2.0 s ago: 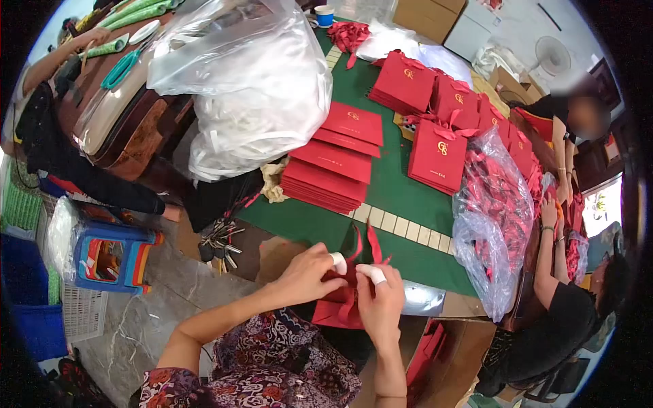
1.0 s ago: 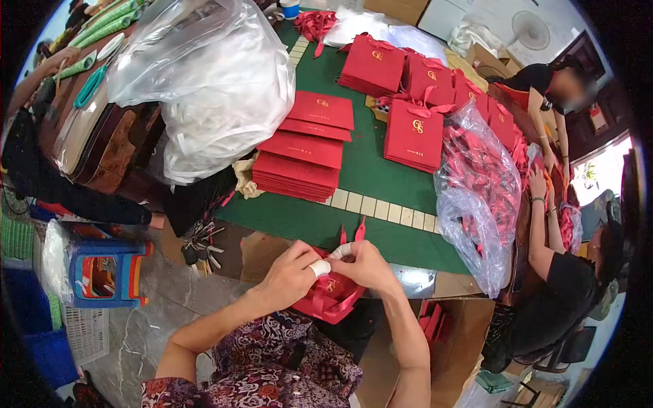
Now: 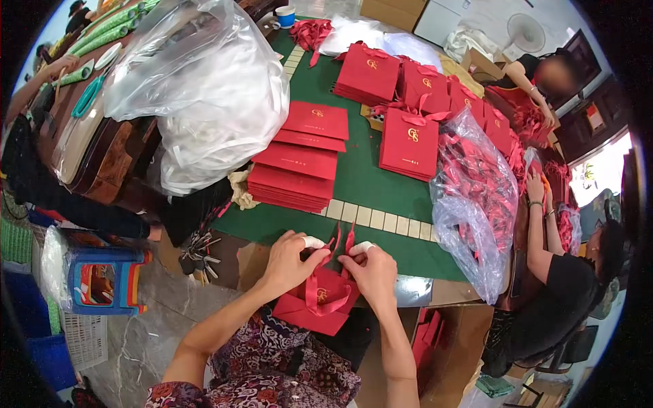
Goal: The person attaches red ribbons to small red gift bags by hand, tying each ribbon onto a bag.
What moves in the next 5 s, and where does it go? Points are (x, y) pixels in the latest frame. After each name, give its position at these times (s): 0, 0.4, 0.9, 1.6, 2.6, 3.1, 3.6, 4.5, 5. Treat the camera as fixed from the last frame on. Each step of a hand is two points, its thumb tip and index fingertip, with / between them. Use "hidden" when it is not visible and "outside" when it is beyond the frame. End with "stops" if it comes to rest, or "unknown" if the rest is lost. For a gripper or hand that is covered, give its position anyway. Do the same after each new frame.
red gift bag with ribbon handles: (317, 300) (322, 299) (329, 293) (335, 298) (419, 125) (424, 123) (433, 115) (376, 87) (372, 92)
left hand: (325, 252)/(319, 248) (329, 258)/(326, 253) (327, 260)/(325, 238) (312, 293)/(312, 266) (401, 116)/(397, 97) (406, 112)/(402, 104) (419, 98)/(413, 91) (351, 77)/(349, 72) (348, 83)/(348, 78)
right hand: (345, 257)/(354, 255) (356, 254)/(357, 252) (361, 245)/(358, 243) (385, 208)/(382, 210) (396, 267)/(397, 259) (403, 260)/(410, 249) (433, 155)/(455, 128) (408, 154)/(437, 156) (405, 155)/(435, 159)

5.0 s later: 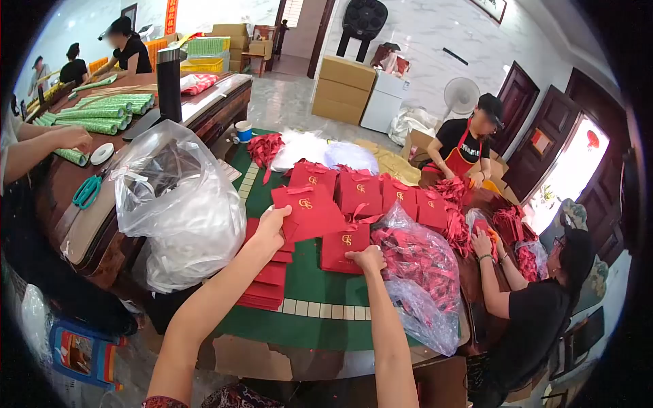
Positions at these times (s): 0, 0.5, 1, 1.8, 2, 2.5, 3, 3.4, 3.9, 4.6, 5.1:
red gift bag with ribbon handles: (308, 212) (299, 221) (298, 229) (289, 228) (291, 230) (312, 230) (331, 230) (341, 244) (345, 252) stops
small stack of red gift bags: (345, 248) (345, 245) (346, 243) (375, 225) (366, 215) (348, 242) (355, 256) hidden hidden hidden hidden
red gift bag with gold logo: (254, 228) (254, 228) (254, 228) (254, 228) (254, 228) (254, 228) (254, 228) (254, 228) (254, 228) (280, 240) (317, 329)
left hand: (290, 205)/(291, 200) (285, 214)/(282, 204) (285, 222)/(283, 211) (273, 220)/(272, 212) (276, 221)/(273, 212) unknown
right hand: (346, 254)/(373, 251) (346, 255)/(371, 248) (358, 257)/(359, 261) (382, 235)/(394, 232) (357, 244)/(362, 234) (340, 264)/(337, 258) (347, 291)/(350, 281) (347, 318)/(349, 313) (346, 318)/(346, 314) (307, 256)/(303, 244) (347, 354)/(344, 342)

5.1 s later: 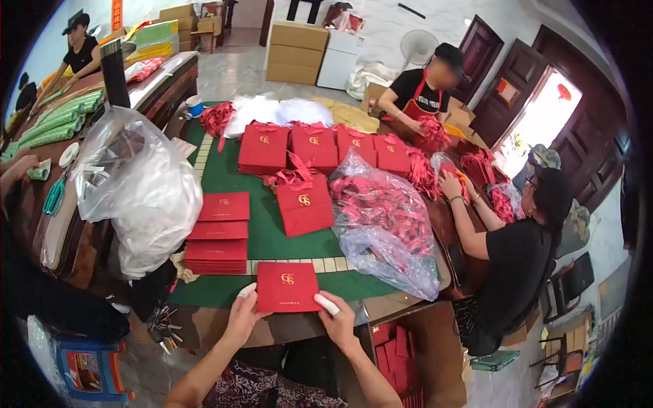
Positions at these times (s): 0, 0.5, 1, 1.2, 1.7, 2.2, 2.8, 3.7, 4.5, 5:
red gift bag with gold logo: (288, 287) (287, 291) (287, 291) (287, 291) (287, 291) (287, 291) (287, 291) (281, 309) (280, 324) (281, 326)
bunch of red ribbons: hidden hidden (384, 250) (393, 247) (386, 250) (361, 264) (354, 281) stops
left hand: (255, 293)/(261, 283) (291, 311)/(288, 283) (360, 288)/(366, 267) (358, 288)/(363, 266) (352, 293)/(361, 275) (293, 305)/(300, 288) (273, 316)/(278, 301) (287, 302)/(279, 280) (286, 314)/(283, 302) (286, 314)/(288, 304)
right hand: (323, 309)/(317, 297) (379, 273)/(388, 261) (394, 243)/(400, 236) (407, 221)/(409, 222) (373, 250)/(404, 232) (359, 275)/(362, 267) (363, 307)/(364, 298) (332, 309)/(331, 301) (296, 309)/(297, 305) (293, 310)/(297, 307)

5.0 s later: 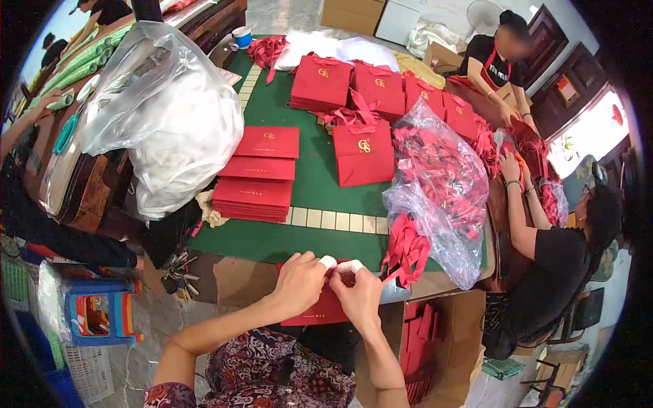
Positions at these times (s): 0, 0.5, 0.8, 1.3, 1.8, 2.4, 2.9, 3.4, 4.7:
red gift bag with gold logo: (316, 293) (314, 293) (313, 297) (300, 286) (305, 293) (295, 288) (302, 324) (309, 280) (305, 277)
red ribbon: (386, 280) (346, 278) (347, 280) (345, 297) (352, 270) (331, 283) (332, 301) (357, 279) (339, 254)
left hand: (325, 279)/(330, 267) (332, 277)/(327, 262) (335, 282)/(329, 272) (332, 291)/(332, 287) (320, 280)/(321, 271) (303, 264)/(305, 253) (308, 304)/(316, 293) (315, 259)/(319, 241) (283, 261)/(277, 241)
right hand: (334, 275)/(339, 271) (351, 267)/(351, 260) (344, 266)/(344, 264) (340, 282)/(334, 275) (354, 249)/(350, 248) (353, 318)/(351, 319) (360, 296)/(337, 293) (378, 290)/(366, 284) (312, 279)/(311, 270)

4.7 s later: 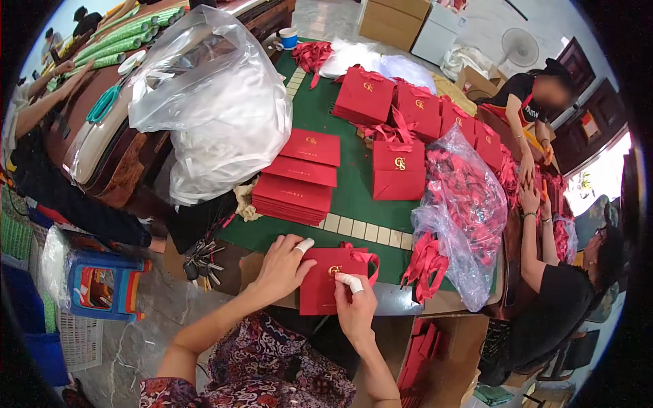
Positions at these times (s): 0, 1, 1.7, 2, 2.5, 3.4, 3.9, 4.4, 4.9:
red gift bag with gold logo: (332, 280) (340, 296) (351, 296) (351, 296) (347, 306) (333, 302) (338, 305) stops
red ribbon: (367, 263) (373, 276) (373, 275) (373, 275) (347, 293) (348, 298) (347, 287) (352, 290) (355, 291)
left hand: (312, 263)/(309, 244) (321, 274)/(325, 265) (326, 273)/(330, 271) (324, 276)/(329, 272) (332, 290)/(334, 280) (329, 280)/(335, 275) (333, 266)/(331, 254) (347, 255)/(341, 250) (358, 259)/(354, 254)
right hand: (339, 283)/(340, 274) (334, 279)/(337, 273) (332, 282)/(338, 278) (332, 282)/(341, 276) (349, 274)/(350, 268) (344, 260)/(344, 264) (362, 256)/(367, 254) (365, 258)/(364, 253) (364, 255)/(360, 250)

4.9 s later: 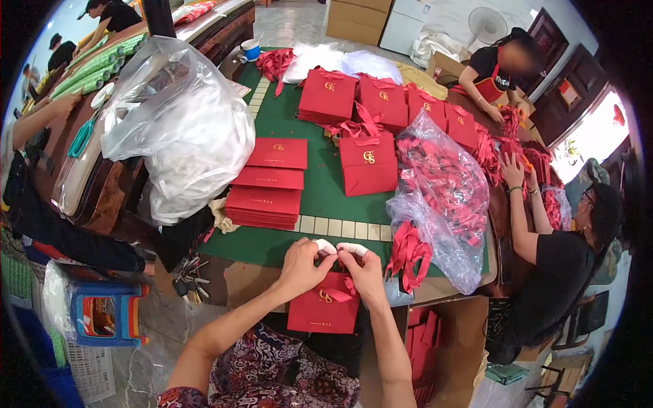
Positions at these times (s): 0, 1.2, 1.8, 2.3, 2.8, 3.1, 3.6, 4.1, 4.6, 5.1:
red gift bag with gold logo: (323, 302) (304, 297) (289, 282) (300, 289) (304, 296) (306, 295) (307, 298) (310, 298) (306, 301) (305, 296)
red ribbon: (338, 289) (336, 254) (306, 243) (307, 239) (297, 243) (298, 243) (297, 246) (300, 247) (299, 247) (315, 257)
left hand: (335, 256)/(331, 252) (286, 303)/(280, 268) (312, 316)/(317, 293) (308, 277)/(312, 254) (314, 281)/(314, 262) (319, 277)/(319, 266) (315, 278)/(318, 267) (318, 279)/(321, 269) (324, 282)/(320, 271) (322, 291)/(330, 289)
right hand: (342, 251)/(338, 247) (362, 242)/(359, 236) (388, 269)/(390, 263) (342, 284)/(346, 281) (325, 281)/(333, 278) (327, 280)/(332, 274) (329, 280)/(334, 278) (325, 277)/(331, 276) (341, 272)/(344, 268) (333, 285)/(324, 280)

